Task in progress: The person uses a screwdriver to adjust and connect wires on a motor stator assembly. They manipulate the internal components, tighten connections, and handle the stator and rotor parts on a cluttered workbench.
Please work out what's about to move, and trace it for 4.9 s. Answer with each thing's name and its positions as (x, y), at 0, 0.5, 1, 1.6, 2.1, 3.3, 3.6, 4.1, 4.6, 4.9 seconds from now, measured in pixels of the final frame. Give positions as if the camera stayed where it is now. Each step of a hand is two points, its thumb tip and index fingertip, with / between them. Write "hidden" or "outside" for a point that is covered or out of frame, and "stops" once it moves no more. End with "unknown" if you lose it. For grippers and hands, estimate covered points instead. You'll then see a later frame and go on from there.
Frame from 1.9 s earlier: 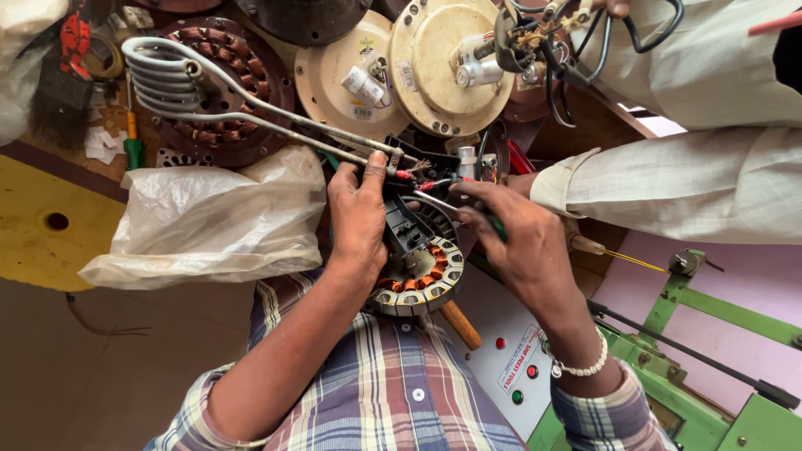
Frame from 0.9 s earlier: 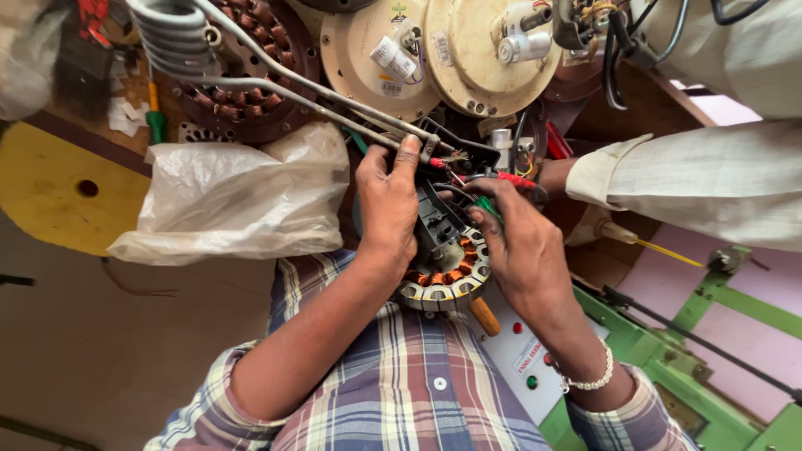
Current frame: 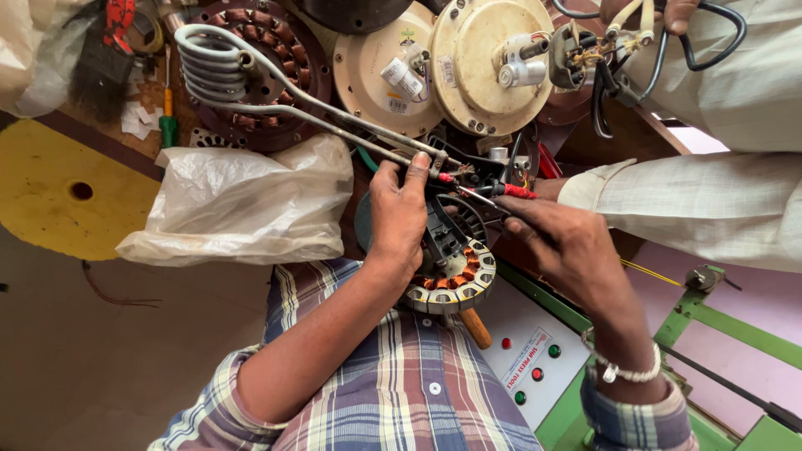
coiled immersion heater with black handle: (355, 130) (363, 127) (374, 124) (386, 126) (393, 130) (388, 134) (382, 130) stops
green-handled screwdriver: (504, 210) (494, 226) (503, 237) (529, 239) (594, 279) (537, 255) (555, 233) (508, 219) (514, 222) (536, 228)
left hand: (422, 154)/(430, 159) (435, 160)/(436, 160) (444, 162)/(445, 163) (459, 170)/(456, 170) (464, 173)/(471, 176) (458, 170)/(467, 179) (453, 169)/(464, 177) (443, 171)/(452, 173) stops
right hand: (512, 226)/(502, 198) (510, 232)/(491, 225) (504, 244)/(505, 222) (540, 259)/(534, 230) (600, 303)/(589, 262) (545, 278)/(545, 252) (556, 253)/(526, 216) (526, 234)/(511, 212) (543, 245)/(518, 222) (536, 250)/(519, 223)

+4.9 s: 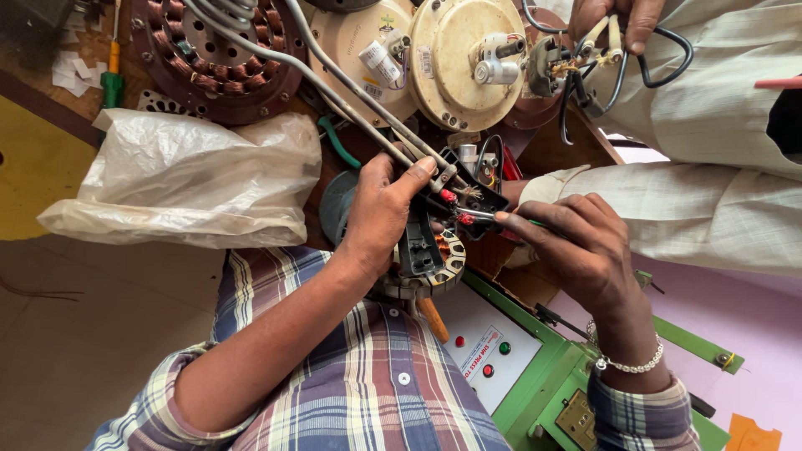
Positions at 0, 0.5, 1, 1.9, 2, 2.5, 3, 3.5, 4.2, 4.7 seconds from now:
coiled immersion heater with black handle: (361, 113) (362, 113) (358, 111) (360, 110) (358, 111) (349, 108) (347, 104) (367, 117) stops
green-handled screwdriver: (516, 219) (520, 214) (509, 208) (487, 212) (488, 213) (472, 207) (480, 217) (560, 231) (484, 220) (476, 223)
left hand: (427, 158)/(435, 164) (426, 158)/(436, 163) (416, 153)/(427, 158) (424, 156)/(433, 163) (423, 155)/(432, 164) (409, 150)/(418, 155) (406, 141)/(414, 144) (431, 160)/(441, 165) (427, 162)/(437, 163) (424, 163)/(432, 167)
right hand: (514, 242)/(501, 213) (518, 234)/(493, 209) (495, 228)/(481, 201) (513, 234)/(500, 209) (513, 233)/(496, 208) (492, 230)/(479, 204) (486, 214)/(478, 189) (574, 233)/(558, 211) (506, 250)/(491, 214) (494, 256)/(481, 218)

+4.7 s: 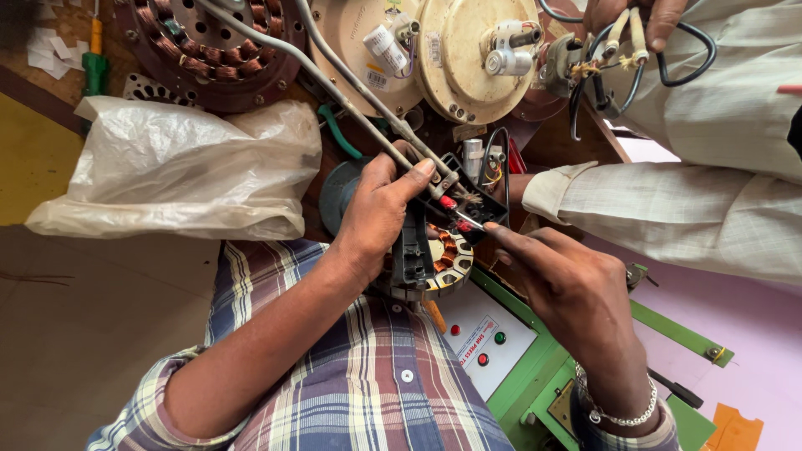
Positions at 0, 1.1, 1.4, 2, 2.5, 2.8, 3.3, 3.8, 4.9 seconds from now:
green-handled screwdriver: (482, 227) (445, 214) (468, 229) (461, 223) (523, 224) (471, 228) (472, 211) (488, 237) (454, 214)
left hand: (428, 161)/(436, 164) (417, 162)/(420, 167) stops
right hand: (500, 261)/(488, 222) (485, 260)/(463, 211) (499, 274)/(476, 223) (494, 247)/(475, 215) (517, 228)/(514, 213) (457, 250)/(479, 216) (450, 212)/(458, 204) (466, 220)/(473, 200) (448, 220)/(455, 201)

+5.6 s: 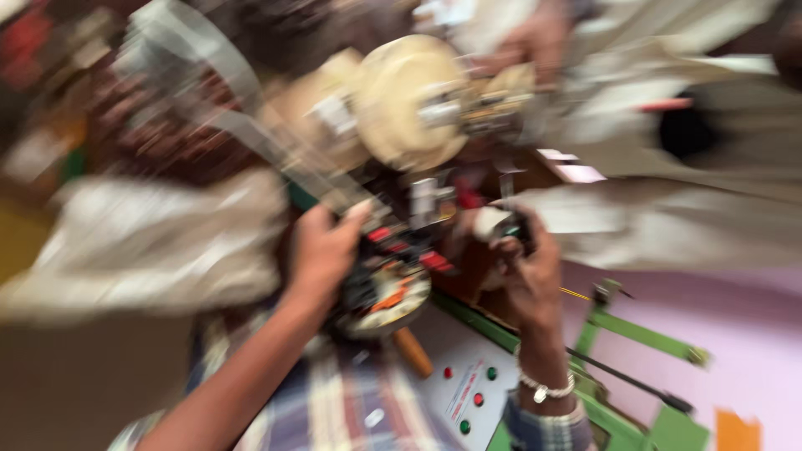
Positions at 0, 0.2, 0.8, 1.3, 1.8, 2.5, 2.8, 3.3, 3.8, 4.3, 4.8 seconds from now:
coiled immersion heater with black handle: (301, 169) (301, 150) (320, 147) (292, 152) (311, 165) (314, 156) (316, 145) (306, 150) (312, 168) (316, 163) (312, 149)
green-handled screwdriver: (511, 223) (488, 296) (530, 257) (347, 267) (495, 216) (502, 258) (505, 277) (498, 269) (495, 260) (457, 239) (426, 233)
left hand: (363, 205)/(361, 210) (360, 191)/(359, 196) (376, 186)/(379, 196) (359, 197)/(357, 199) (367, 198)/(371, 200) (371, 192)/(375, 193) (368, 184)/(373, 189) (362, 188)/(369, 192) (370, 202)/(376, 200) (375, 200)/(383, 206) (374, 187)/(368, 201)
right hand: (501, 233)/(503, 209) (519, 293)/(499, 265) (538, 274)/(522, 244) (453, 310)/(398, 236) (492, 233)/(490, 201) (478, 371)/(470, 331) (504, 280)/(517, 277) (493, 276)/(494, 256) (495, 260)/(496, 242) (455, 249)/(453, 232) (414, 245)/(423, 216)

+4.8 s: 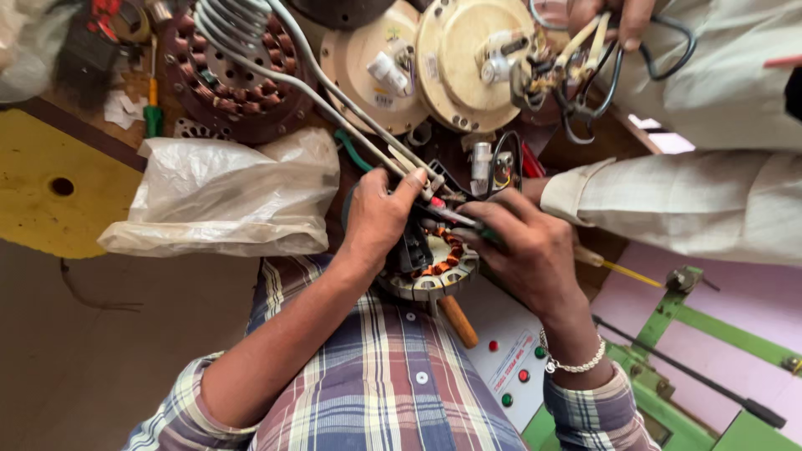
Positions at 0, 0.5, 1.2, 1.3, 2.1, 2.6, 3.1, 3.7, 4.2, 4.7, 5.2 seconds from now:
green-handled screwdriver: (474, 224) (482, 208) (467, 232) (462, 223) (492, 240) (489, 216) (484, 227) (491, 210) (500, 254) (500, 220) (498, 205)
right hand: (460, 236)/(472, 206) (453, 205)/(459, 206) (469, 236)/(463, 213) (460, 224)/(457, 202) (476, 228)/(471, 206) (465, 203)/(465, 193) (450, 224)/(466, 209) (467, 205)/(469, 199) (498, 263)/(496, 243) (516, 244)/(485, 212) (516, 235)/(496, 201)

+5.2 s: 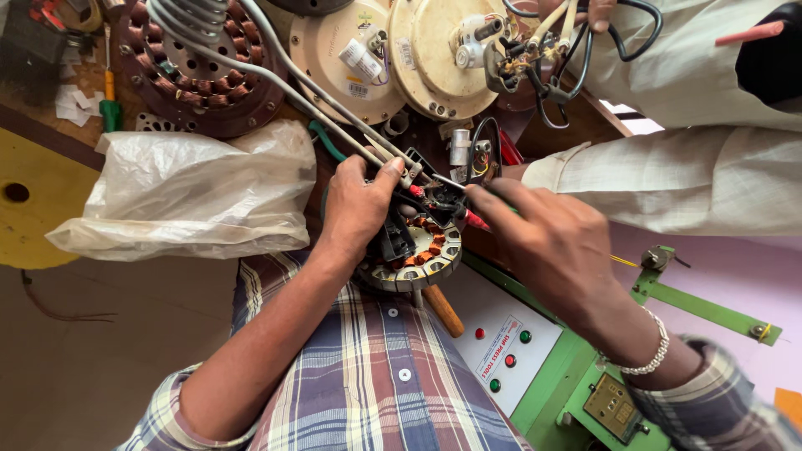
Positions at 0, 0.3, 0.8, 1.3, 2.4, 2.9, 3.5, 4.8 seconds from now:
green-handled screwdriver: (479, 193) (510, 193) (453, 186) (462, 199) (460, 192) (466, 243) (462, 216) (446, 242)
left hand: (398, 159)/(403, 166) (399, 162)/(401, 169) (398, 162)/(399, 167) (398, 165)/(398, 170) (394, 165)/(398, 169) (394, 164)/(396, 168) (392, 166)/(394, 174) (393, 162)/(390, 175)
right hand: (498, 223)/(477, 188) (472, 197)/(495, 171) (457, 186)/(452, 168) (453, 199)/(444, 179) (460, 192)/(436, 177) (440, 228)/(439, 207) (444, 218)/(447, 203) (446, 243)/(427, 204)

